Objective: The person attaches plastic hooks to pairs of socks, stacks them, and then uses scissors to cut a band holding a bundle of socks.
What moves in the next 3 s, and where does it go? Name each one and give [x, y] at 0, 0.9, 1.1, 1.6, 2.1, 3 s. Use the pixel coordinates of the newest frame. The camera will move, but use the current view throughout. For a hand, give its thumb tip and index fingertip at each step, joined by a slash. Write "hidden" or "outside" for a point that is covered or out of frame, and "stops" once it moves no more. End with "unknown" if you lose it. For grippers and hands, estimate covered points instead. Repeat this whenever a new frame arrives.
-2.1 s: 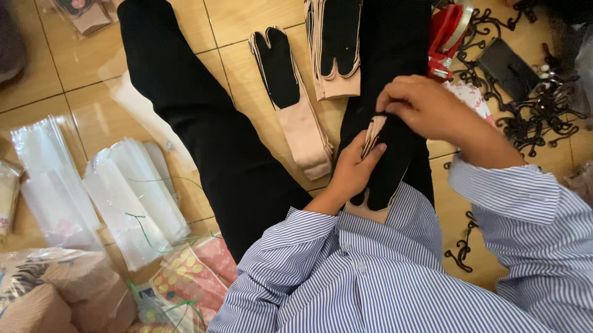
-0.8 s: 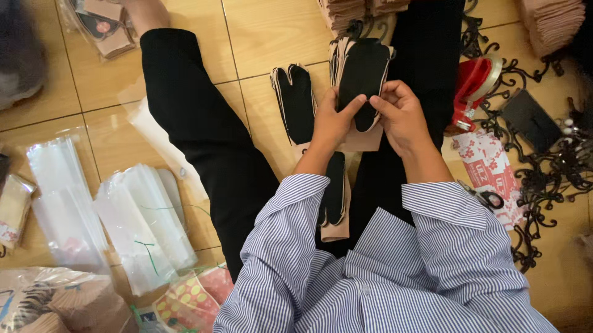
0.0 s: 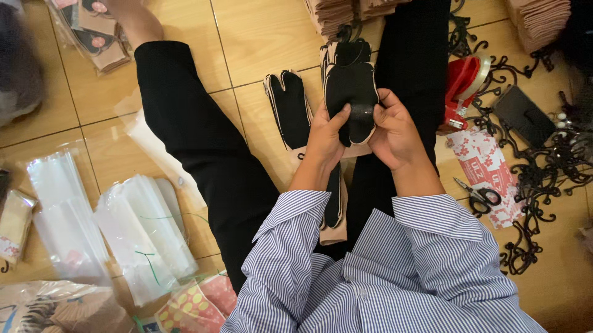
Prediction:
black and beige sock pair: [351, 106] [354, 102] [352, 102] [352, 100] [356, 94] [344, 124]
left hand: [350, 103]/[345, 86] [352, 105]/[342, 97] [351, 106]/[340, 97] [351, 106]/[345, 95] [354, 114]/[345, 96] [346, 101]/[327, 91]
right hand: [372, 103]/[373, 97] [371, 108]/[379, 95] [371, 109]/[378, 97] [371, 107]/[379, 93] [357, 50]/[369, 43] [338, 149]/[345, 121]

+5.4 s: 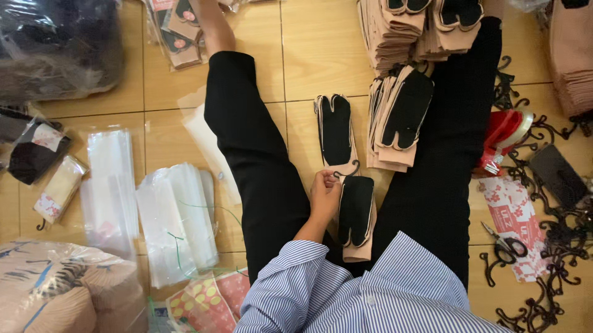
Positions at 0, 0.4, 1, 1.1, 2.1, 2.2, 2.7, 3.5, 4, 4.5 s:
black and beige sock pair: [357, 216] [357, 216] [357, 216] [357, 216] [360, 216] [359, 217] [384, 213] [411, 206] [400, 112] [407, 114]
black and beige sock pair: hidden hidden [414, 123] [413, 122] [397, 116] [397, 116] [397, 116] [397, 116] hidden hidden
black plastic hook: [349, 170] [355, 168] hidden hidden [357, 168] [356, 170] [378, 180] [424, 172] [416, 108] [409, 58]
left hand: [338, 185]/[332, 175] [347, 174]/[342, 164] [386, 123]/[380, 110] [397, 122]/[384, 100] [355, 186]/[341, 180] [356, 192]/[339, 180] [376, 203]/[351, 180] [416, 193]/[415, 187] [361, 169]/[355, 157] [359, 211]/[358, 193]

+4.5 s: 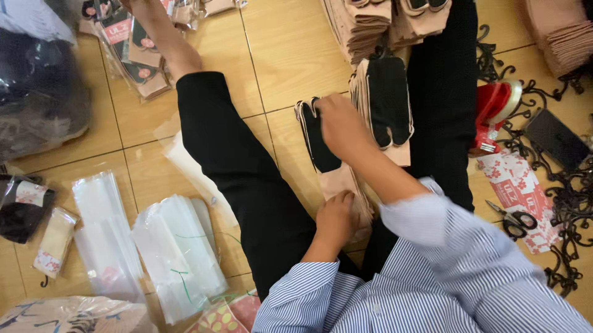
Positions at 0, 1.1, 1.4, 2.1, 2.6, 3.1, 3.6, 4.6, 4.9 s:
black and beige sock pair: [332, 170] [477, 163] [441, 177] [447, 221] [435, 218] [448, 227] [450, 230] [394, 108] [392, 106]
black plastic hook: hidden hidden hidden hidden hidden [501, 224] [453, 177] hidden hidden
left hand: [357, 213]/[353, 195] [402, 241]/[397, 229] [389, 256]/[390, 244] [427, 189]/[446, 200] [441, 186]/[416, 170] [457, 199]/[443, 189] [458, 203]/[452, 195] [319, 136]/[296, 132] [332, 145]/[320, 130]
right hand: [330, 114]/[326, 99] [589, 72]/outside [503, 99]/[510, 90] [471, 235]/[471, 230] [501, 237]/[504, 233] [494, 231]/[500, 222] [477, 171]/[464, 175] [396, 132]/[419, 102] [378, 134]/[380, 112]

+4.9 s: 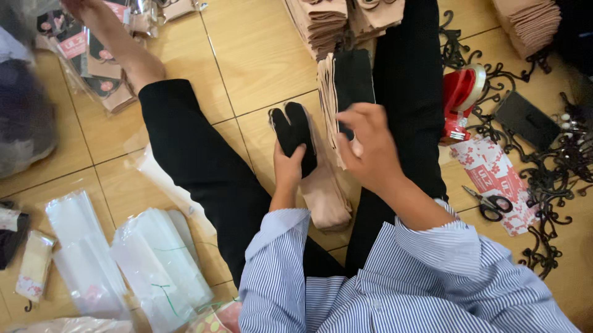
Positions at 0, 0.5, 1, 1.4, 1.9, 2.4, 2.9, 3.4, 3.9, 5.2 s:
black and beige sock pair: [308, 166] [293, 185] [304, 205] [408, 165] [430, 161] [420, 209] [421, 210] [435, 220] [440, 227] [439, 229]
black plastic hook: hidden hidden hidden hidden hidden hidden [539, 238] [541, 232] [447, 154] [430, 156]
left hand: [304, 146]/[292, 131] [300, 175]/[282, 156] [302, 198]/[292, 172] [382, 247]/[371, 227] [409, 262]/[392, 250] [420, 151]/[419, 159] [422, 184]/[403, 168] [442, 197]/[431, 179] [446, 204]/[439, 186] [437, 202]/[435, 184]
right hand: [339, 134]/[337, 112] [288, 155]/[292, 152] [318, 192]/[316, 183] [459, 71]/[464, 78] [462, 63]/[463, 62] [425, 251]/[414, 244] [528, 242]/[548, 235] [563, 200]/[560, 200] [465, 168]/[457, 158] [445, 169]/[431, 153]

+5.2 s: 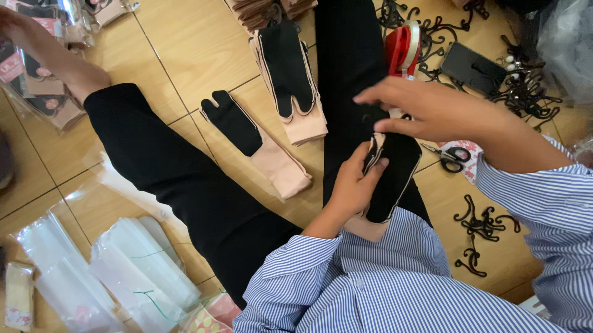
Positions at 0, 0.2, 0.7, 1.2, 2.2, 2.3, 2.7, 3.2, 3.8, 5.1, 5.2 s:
black and beige sock pair: [389, 185] [387, 183] [366, 177] [283, 74] stops
black and beige sock pair: [256, 145] [256, 145] [256, 145] [259, 146] [380, 129] [380, 116] [364, 137] [378, 161] [374, 168] [392, 182] [391, 181]
black plastic hook: [372, 117] [359, 130] [376, 112] [341, 78] [271, 10] [271, 10] [271, 10] hidden hidden hidden hidden
black plastic hook: hidden hidden hidden hidden hidden hidden hidden hidden hidden [389, 106] [383, 116]
left hand: [384, 160]/[382, 143] [379, 158]/[378, 144] [364, 145]/[357, 129] [241, 109]/[220, 98] [338, 207]/[337, 208] [339, 205]/[339, 203] [349, 220]/[347, 204] [362, 175]/[367, 162] [375, 136]/[349, 117] [401, 155]/[395, 144] [401, 155]/[394, 144]
right hand: [379, 124]/[365, 111] [385, 124]/[378, 130] [366, 124]/[363, 97] [299, 88]/[307, 66] [402, 76]/[414, 50] [426, 25]/[438, 13] [400, 46]/[398, 31] [412, 124]/[410, 121] [489, 178]/[477, 158] [402, 114]/[391, 117] [397, 118]/[385, 122]

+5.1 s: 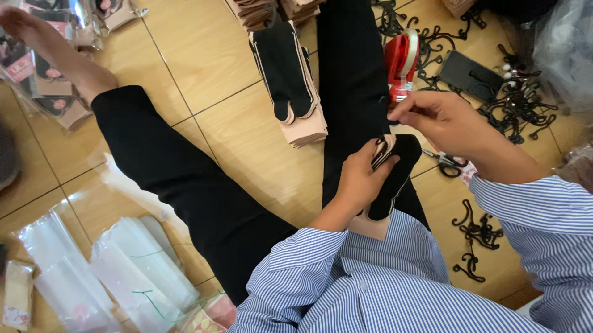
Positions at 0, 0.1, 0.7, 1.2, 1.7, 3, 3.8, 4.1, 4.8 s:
black and beige sock pair: [389, 185] [388, 184] [378, 181] [352, 136] [289, 82] outside outside stops
stack of folded socks: [288, 86] [288, 86] [288, 86] [288, 86] [290, 88] outside outside stops
tied bundle of beige socks: outside outside outside outside outside outside [415, 108] [406, 178] [348, 210]
black plastic hook: [385, 109] [378, 119] [388, 124] [348, 83] [268, 7] outside outside hidden hidden
black-handled scissors: [447, 163] [447, 163] [447, 163] [447, 163] [447, 163] [447, 163] [447, 163] [447, 167] [447, 175]
left hand: [397, 158]/[391, 147] [397, 158]/[390, 148] [378, 151]/[379, 142] [341, 109]/[339, 98] [293, 81]/[271, 74] outside/[217, 6] [281, 93]/[274, 80] [283, 150]/[270, 141] [279, 194]/[285, 175]
right hand: [397, 117]/[387, 120] [393, 122]/[381, 125] [406, 118]/[395, 129] [359, 159]/[361, 129] [301, 100]/[312, 74] [440, 4]/outside unknown

